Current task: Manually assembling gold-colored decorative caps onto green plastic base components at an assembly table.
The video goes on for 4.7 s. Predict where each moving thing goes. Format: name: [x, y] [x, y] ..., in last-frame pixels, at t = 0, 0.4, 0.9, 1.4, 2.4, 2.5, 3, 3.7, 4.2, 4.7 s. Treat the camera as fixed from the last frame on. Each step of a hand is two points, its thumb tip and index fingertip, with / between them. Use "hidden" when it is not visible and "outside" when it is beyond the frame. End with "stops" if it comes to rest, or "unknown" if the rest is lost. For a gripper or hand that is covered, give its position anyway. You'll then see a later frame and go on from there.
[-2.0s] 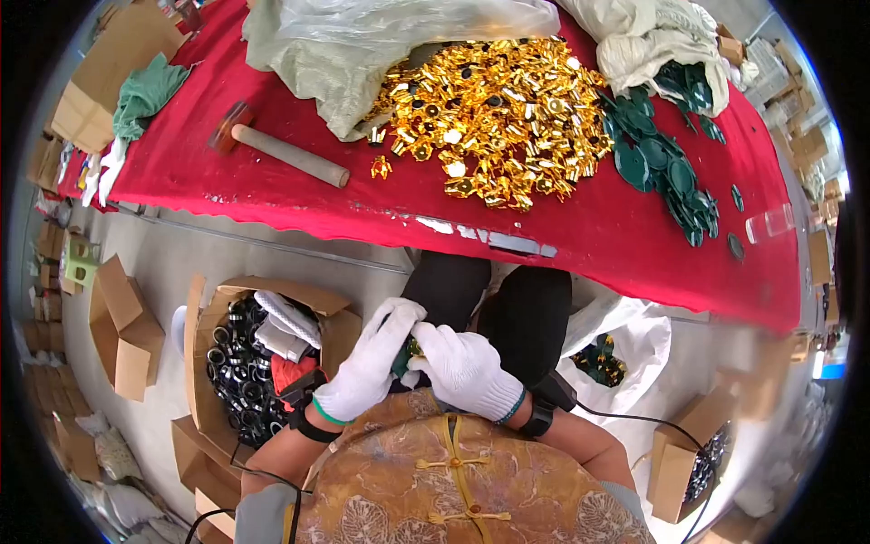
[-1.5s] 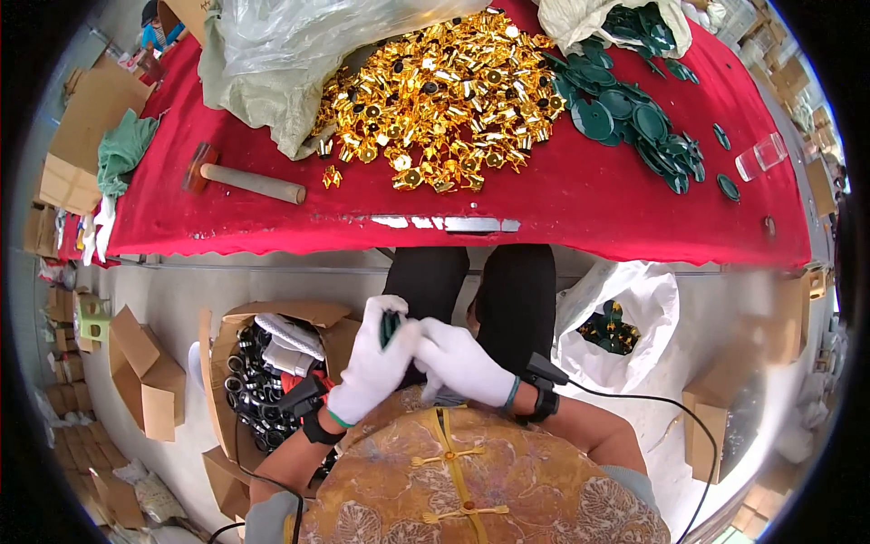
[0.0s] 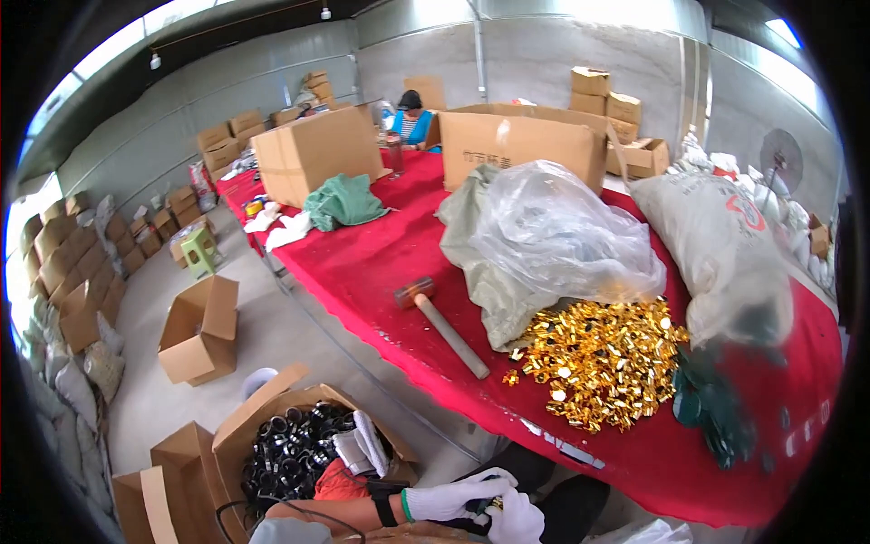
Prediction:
stack of green plastic lids: [477, 507] [482, 514] [494, 508] [483, 505] hidden hidden [485, 507] [485, 503] [479, 514] [492, 487]
left hand: [506, 485]/[514, 487] [510, 494]/[512, 495] [514, 526]/[509, 497] [506, 479]/[508, 502] [516, 481]/[512, 481] [514, 472]/[511, 481] [504, 472]/[511, 490] [511, 471]/[511, 493] [504, 486]/[506, 506] [510, 491]/[507, 476]
right hand: [490, 506]/[500, 492] [494, 513]/[499, 502] [495, 505]/[485, 513] [495, 505]/[511, 503] [509, 482]/[494, 486] [509, 483]/[502, 485] [492, 489]/[499, 493] [502, 493]/[509, 495] [493, 497]/[499, 500] [505, 478]/[488, 478]

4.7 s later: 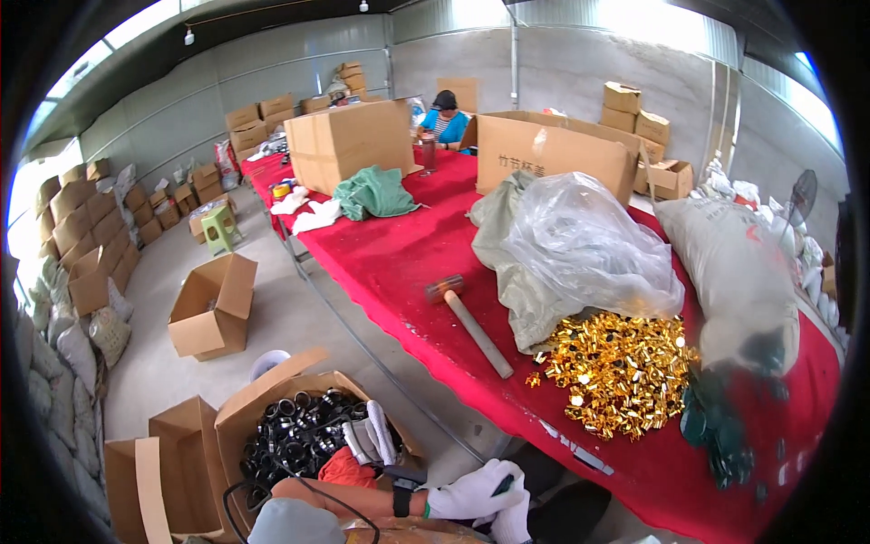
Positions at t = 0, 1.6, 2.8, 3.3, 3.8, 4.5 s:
stack of green plastic lids: [503, 486] [509, 492] [504, 513] [511, 526] [526, 512] hidden
gold decorative cap: hidden [526, 489] [517, 515] [526, 524] hidden hidden
left hand: [520, 490]/[517, 475] [528, 479]/[539, 476] [534, 490]/[535, 498] [536, 507]/[538, 515] [536, 515]/[537, 516] [534, 505]/[536, 510]
right hand: [513, 478]/[496, 477] [519, 498]/[533, 480] [512, 522]/[531, 502] [521, 526]/[534, 518] [530, 523]/[523, 530] [524, 515]/[531, 517]

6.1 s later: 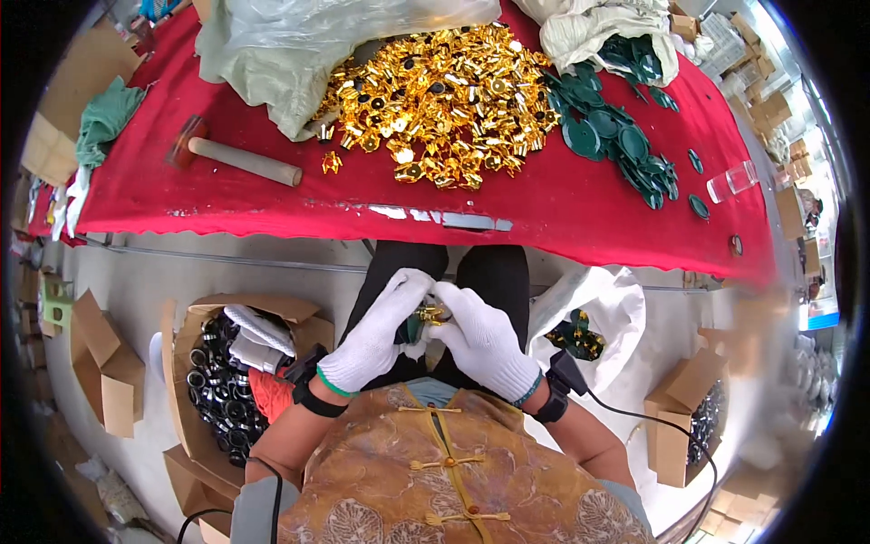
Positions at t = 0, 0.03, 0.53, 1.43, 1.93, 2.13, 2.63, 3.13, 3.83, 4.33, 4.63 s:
stack of green plastic lids: [411, 329] [407, 330] [408, 353] [449, 325] [412, 297] [406, 298] [425, 286] [432, 320] [440, 325] [431, 329] [425, 332]
gold decorative cap: [431, 314] [429, 315] [420, 337] [538, 324] hidden hidden hidden hidden hidden hidden hidden
gold decorative cap: hidden hidden hidden hidden hidden hidden [465, 263] [454, 309] [461, 317] [448, 324] [445, 333]
left hand: [409, 276]/[428, 285] [410, 277]/[429, 287] [414, 307]/[423, 314] [453, 286]/[462, 290] [395, 258]/[428, 268] [386, 262]/[423, 269] [409, 250]/[445, 248] [427, 272]/[459, 276] [435, 281]/[456, 284] [442, 295]/[456, 291] [445, 313]/[451, 307]
right hand: [431, 329]/[435, 292] [428, 332]/[431, 293] [421, 352]/[424, 331] [541, 334]/[542, 326] [511, 198]/[525, 163] [498, 179]/[501, 158] [480, 269]/[474, 250] [464, 311]/[460, 289] [473, 317]/[471, 298] [462, 325]/[457, 308] [448, 332]/[444, 322]

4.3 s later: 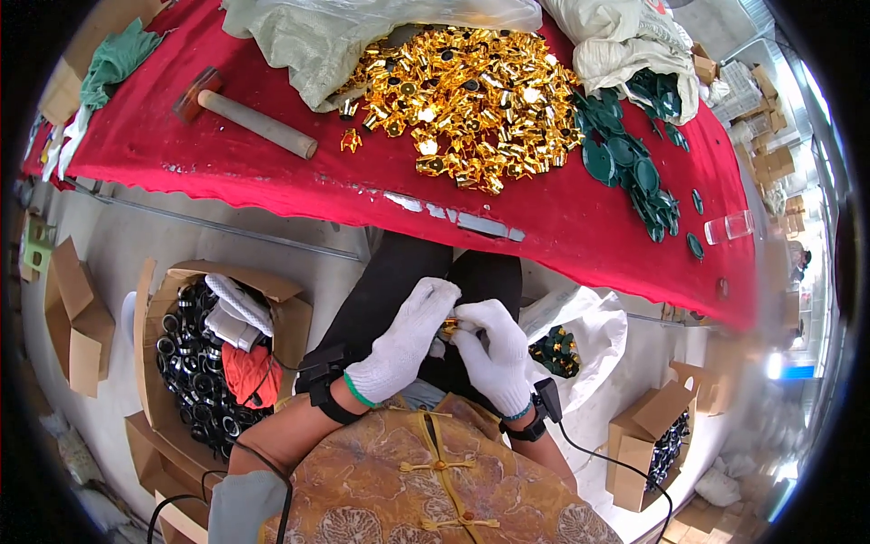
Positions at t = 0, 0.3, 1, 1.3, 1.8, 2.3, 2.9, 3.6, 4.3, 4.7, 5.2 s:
stack of green plastic lids: [431, 330] [425, 332] [411, 335] [415, 343] [413, 328] [420, 317] [417, 336] [411, 332] [414, 301] [427, 326] [442, 335]
gold decorative cap: [450, 326] [446, 335] [433, 328] [426, 335] [429, 323] [428, 328] [426, 334] [421, 334] [430, 328] [435, 325] [422, 298]
left hand: [450, 297]/[462, 295] [449, 315]/[454, 310] [423, 287]/[441, 302] [423, 297]/[439, 315] [420, 276]/[438, 293] [434, 319]/[431, 313] [430, 300]/[438, 309] [423, 282]/[436, 310] [434, 317]/[433, 302] [441, 280]/[457, 305] [458, 286]/[469, 295]
right hand: [462, 330]/[462, 312] [448, 335]/[448, 324] [441, 338]/[449, 303] [421, 351]/[431, 331] [433, 334]/[451, 304] [424, 338]/[426, 342] [416, 345]/[428, 324] [417, 350]/[431, 312] [416, 335]/[421, 337] [422, 336]/[450, 321] [441, 315]/[454, 307]

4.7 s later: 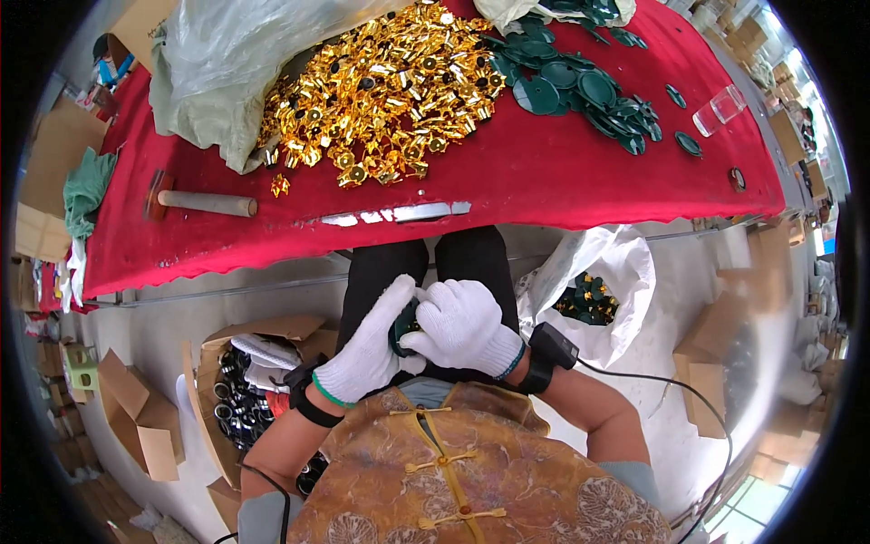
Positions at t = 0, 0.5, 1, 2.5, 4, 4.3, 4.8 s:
stack of green plastic lids: [404, 329] [413, 336] [395, 291] [403, 306] [394, 255] [417, 250] [423, 202]
gold decorative cap: [415, 325] [399, 303] [385, 283] hidden hidden hidden hidden
left hand: [403, 282]/[430, 299] [410, 285]/[433, 287] [408, 298]/[411, 266] [402, 243]/[432, 277] [406, 181]/[435, 226] [434, 176]/[465, 227] [458, 212]/[430, 123]
right hand: [406, 340]/[429, 317] [412, 315]/[424, 303] [390, 283]/[391, 278] [411, 282]/[425, 273] [407, 230]/[424, 226] [425, 248]/[448, 235] [437, 154]/[412, 198]

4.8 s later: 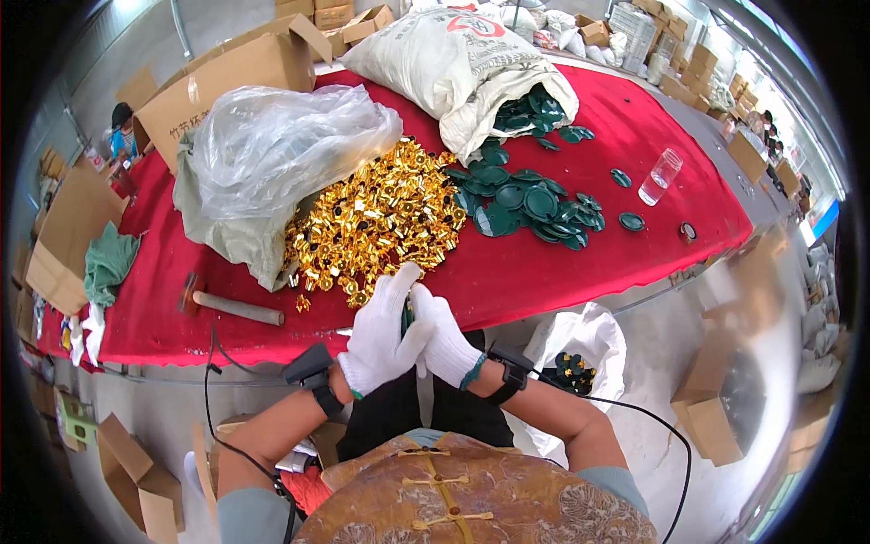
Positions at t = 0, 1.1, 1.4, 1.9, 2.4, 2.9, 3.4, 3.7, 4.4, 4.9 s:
stack of green plastic lids: [406, 320] [381, 355] [398, 352] [408, 349] [397, 359] [417, 350] [408, 356] [413, 347] [381, 361] [383, 365]
few green plastic lids: hidden hidden hidden [496, 219] [485, 235] [500, 248] stops
left hand: [430, 324]/[407, 266] [400, 359]/[388, 324] [420, 370]/[406, 320] [386, 309]/[435, 322] [377, 320]/[419, 333] [398, 308]/[428, 306] [379, 316]/[417, 328] [381, 311]/[424, 311] [358, 333]/[382, 337] [361, 336]/[387, 336]
right hand: [416, 282]/[401, 314] [389, 340]/[391, 338] [404, 336]/[399, 335] [553, 316]/[569, 304] [484, 243]/[486, 228] [417, 359]/[414, 314] [535, 208]/[540, 197] [435, 304]/[428, 294] [439, 267]/[434, 248] [447, 276]/[450, 268]

